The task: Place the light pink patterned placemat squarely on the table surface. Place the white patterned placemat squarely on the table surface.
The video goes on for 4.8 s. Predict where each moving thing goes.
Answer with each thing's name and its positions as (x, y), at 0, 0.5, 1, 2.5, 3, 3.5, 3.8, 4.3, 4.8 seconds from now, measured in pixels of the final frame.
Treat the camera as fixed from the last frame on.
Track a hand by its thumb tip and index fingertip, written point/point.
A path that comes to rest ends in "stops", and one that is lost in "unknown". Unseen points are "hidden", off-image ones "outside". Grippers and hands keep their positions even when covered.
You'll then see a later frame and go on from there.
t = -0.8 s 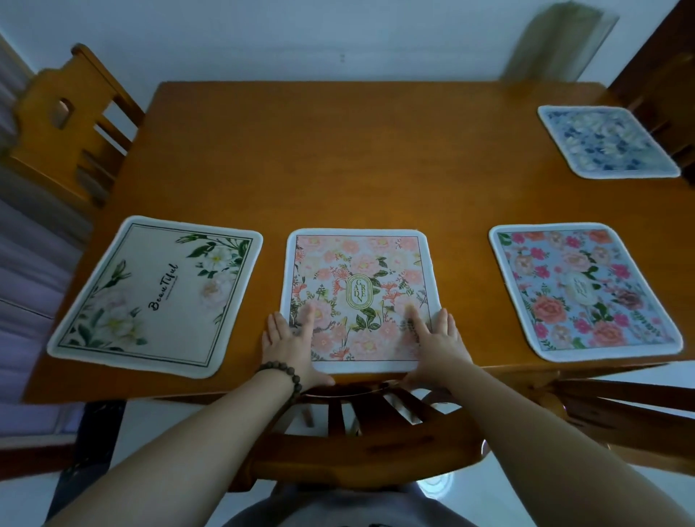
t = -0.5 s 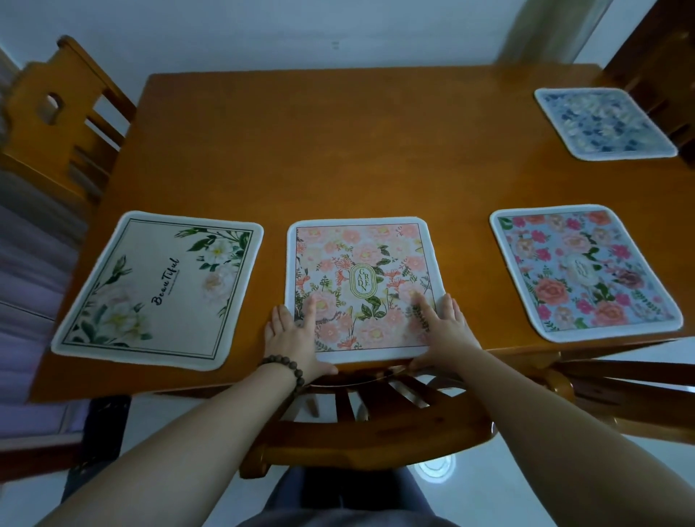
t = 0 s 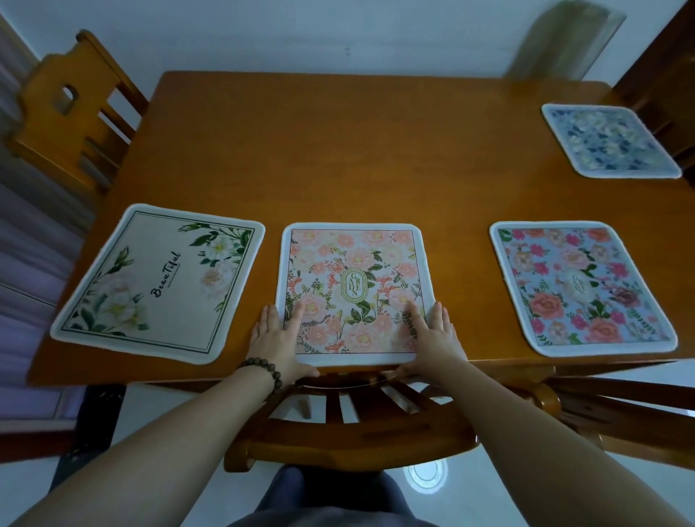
white floral "Beautiful" placemat: (165, 278) (165, 278) (165, 278) (187, 150) (170, 143) (131, 128) (170, 142) (214, 142) (223, 132)
left hand: (323, 370)/(299, 296) (271, 330)/(244, 292) (137, 363)/(82, 323) (151, 193)/(138, 163) (139, 173)/(133, 136) (90, 128)/(96, 87) (130, 150)/(147, 113) (165, 146)/(192, 123) (186, 128)/(216, 107)
right hand: (390, 369)/(414, 296) (349, 317)/(372, 279) (197, 346)/(223, 284) (200, 207)/(242, 173) (176, 193)/(219, 170) (130, 179)/(173, 156) (162, 193)/(207, 170) (202, 194)/(255, 180) (195, 174)/(239, 180)

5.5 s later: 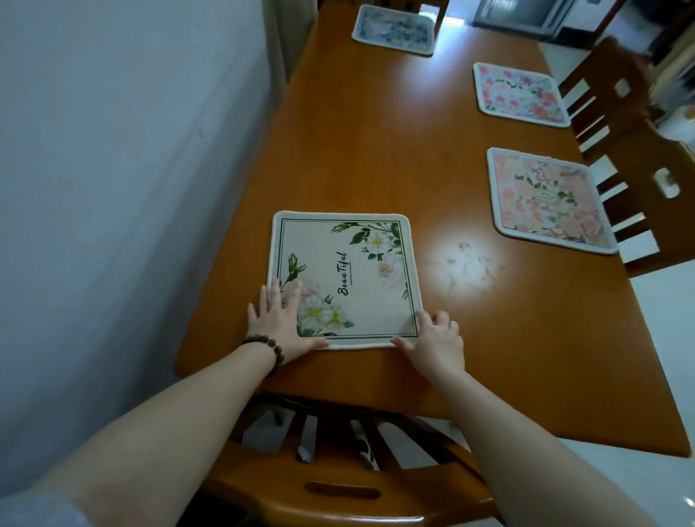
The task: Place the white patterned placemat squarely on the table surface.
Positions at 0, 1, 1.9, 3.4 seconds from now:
white floral "Beautiful" placemat: (343, 276) (342, 272) (352, 294) (355, 315)
left hand: (330, 341)/(298, 280) (321, 337)/(278, 291) (303, 314)/(282, 278) (305, 402)/(301, 320)
right hand: (393, 333)/(418, 310) (354, 233)/(359, 209) (396, 309)/(424, 298) (379, 407)/(409, 335)

